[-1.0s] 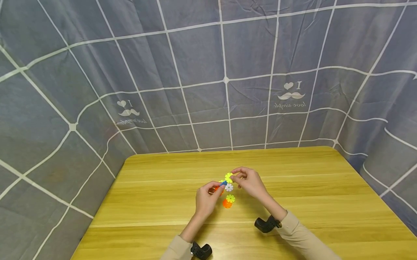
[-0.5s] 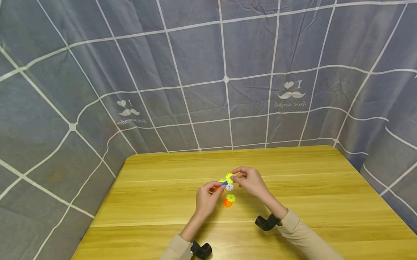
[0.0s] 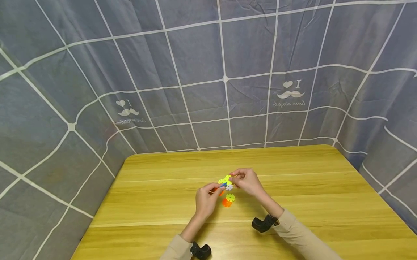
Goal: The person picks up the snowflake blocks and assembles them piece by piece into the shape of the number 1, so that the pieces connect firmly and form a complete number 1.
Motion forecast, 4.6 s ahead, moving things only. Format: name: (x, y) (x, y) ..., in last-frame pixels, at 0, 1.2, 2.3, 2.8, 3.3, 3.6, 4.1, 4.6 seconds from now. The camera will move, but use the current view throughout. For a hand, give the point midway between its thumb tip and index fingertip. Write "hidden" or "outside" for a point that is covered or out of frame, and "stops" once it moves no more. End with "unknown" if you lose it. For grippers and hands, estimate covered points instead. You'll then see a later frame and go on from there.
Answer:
multicolored snowflake block chain: (222, 188) (219, 185) (216, 186) (211, 183) (208, 184) (208, 184) stops
yellow snowflake block: (228, 179) (227, 178) (222, 180) (215, 179) (212, 178) (214, 178) stops
left hand: (222, 188) (222, 183) (219, 185) (214, 182) stops

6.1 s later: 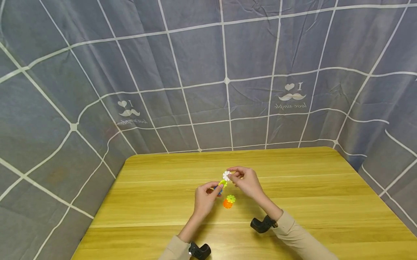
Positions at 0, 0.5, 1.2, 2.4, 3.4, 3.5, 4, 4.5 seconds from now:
multicolored snowflake block chain: (220, 193) (219, 193) (223, 192) (212, 188) stops
yellow snowflake block: (222, 183) (222, 183) (224, 183) (216, 182) (208, 183) stops
white snowflake block: (227, 176) (226, 177) (228, 178) (220, 176) (213, 178) stops
left hand: (221, 185) (221, 185) (224, 186) (219, 180) (211, 181) (211, 180) stops
right hand: (226, 174) (225, 176) (227, 177) (231, 176) (229, 198) (229, 198) (230, 199) (231, 192)

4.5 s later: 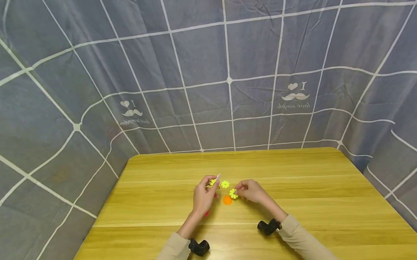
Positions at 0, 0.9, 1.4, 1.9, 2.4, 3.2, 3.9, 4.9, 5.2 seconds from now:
multicolored snowflake block chain: (212, 187) (214, 187) (216, 186) (218, 186) (220, 188) (222, 188) (219, 187) (214, 198) (211, 196)
yellow snowflake block: (212, 182) (215, 183) (218, 184) (219, 184) (221, 187) (222, 187) (219, 185) (216, 191) (213, 190)
white snowflake block: (218, 178) (221, 178) (225, 178) (225, 179) (226, 181) (228, 182) (225, 180) (215, 179) (212, 179)
yellow snowflake block: (233, 194) (232, 174) (231, 171) (230, 174) (230, 176) (231, 177) (230, 177) (218, 174) (216, 173)
left hand: (217, 180) (220, 181) (223, 181) (224, 183) (225, 186) (228, 184) (226, 179) (218, 180) (215, 178)
right hand: (233, 192) (233, 173) (231, 169) (229, 172) (229, 175) (231, 175) (229, 174) (232, 180) (228, 187)

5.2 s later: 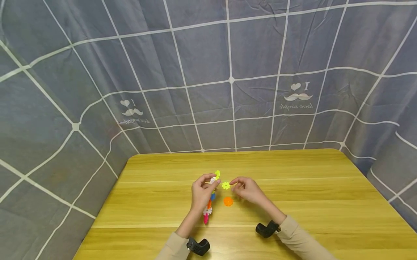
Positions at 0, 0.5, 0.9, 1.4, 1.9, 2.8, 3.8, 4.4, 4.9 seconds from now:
multicolored snowflake block chain: (212, 198) (209, 197) (209, 197) (210, 197) (210, 186) (215, 200) (221, 192) stops
white snowflake block: (213, 180) (209, 180) (210, 181) (211, 182) (211, 183) (221, 189) (222, 191) stops
yellow snowflake block: (217, 174) (215, 175) (215, 176) (216, 177) (217, 177) (223, 181) (225, 183) stops
orange snowflake block: (229, 201) (228, 201) (228, 200) (229, 201) (229, 191) (230, 175) (230, 176) stops
left hand: (216, 180) (213, 179) (213, 179) (214, 180) (214, 181) (220, 186) (222, 186) stops
right hand: (229, 188) (225, 200) (224, 202) (226, 199) (228, 190) (227, 173) (228, 174) stops

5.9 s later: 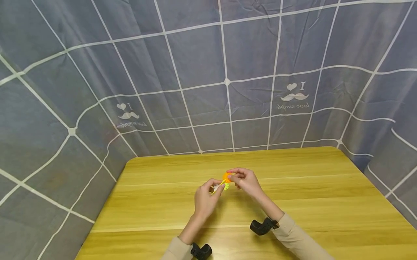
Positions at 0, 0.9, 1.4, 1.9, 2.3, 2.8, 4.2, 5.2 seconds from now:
multicolored snowflake block chain: (214, 190) (214, 191) (209, 190) (206, 188) (204, 188) (203, 187) (205, 189) (213, 202)
white snowflake block: (216, 188) (215, 189) (210, 188) (207, 187) (204, 187) (203, 187) hidden hidden
yellow snowflake block: (223, 183) (221, 184) (215, 182) (211, 181) (208, 180) (207, 179) (210, 184) (219, 190)
orange snowflake block: (227, 178) (226, 179) (220, 178) (217, 177) (215, 175) (213, 174) (217, 179) (221, 180)
yellow snowflake block: (226, 186) (226, 186) (226, 186) (226, 186) (223, 187) (223, 186) (227, 180) (227, 173)
left hand: (222, 185) (220, 185) (216, 182) (214, 180) (213, 178) (212, 178) (215, 182) (220, 184)
right hand: (226, 175) (225, 176) (228, 173) (225, 180) (222, 185) (221, 187) (226, 179) (226, 169)

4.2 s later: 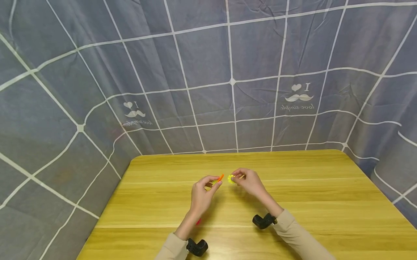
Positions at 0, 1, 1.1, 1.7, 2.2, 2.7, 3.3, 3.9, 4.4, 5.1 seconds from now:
multicolored snowflake block chain: (209, 187) (217, 200) (217, 200) (220, 200) (222, 200) (224, 201) (235, 200) (238, 195) stops
yellow snowflake block: hidden (217, 200) (218, 200) (220, 200) (223, 199) (224, 200) (236, 196) (239, 190) stops
yellow snowflake block: (214, 182) (223, 188) (224, 188) (226, 188) (228, 188) (228, 184) (239, 181) stops
orange snowflake block: (221, 178) (225, 179) (226, 179) (227, 180) (228, 178) (231, 178) (240, 175) (241, 171) (242, 171) (238, 173)
yellow snowflake block: (231, 178) (231, 171) (230, 172) (231, 173) (232, 173) (234, 172) (241, 168) (241, 166) (242, 166) (238, 169)
left hand: (219, 181) (224, 182) (224, 182) (226, 183) (228, 182) (229, 182) (232, 188) stops
right hand: (230, 178) (230, 168) (229, 169) (230, 171) (231, 171) (232, 168) (241, 165) (242, 163) (242, 165) (238, 167)

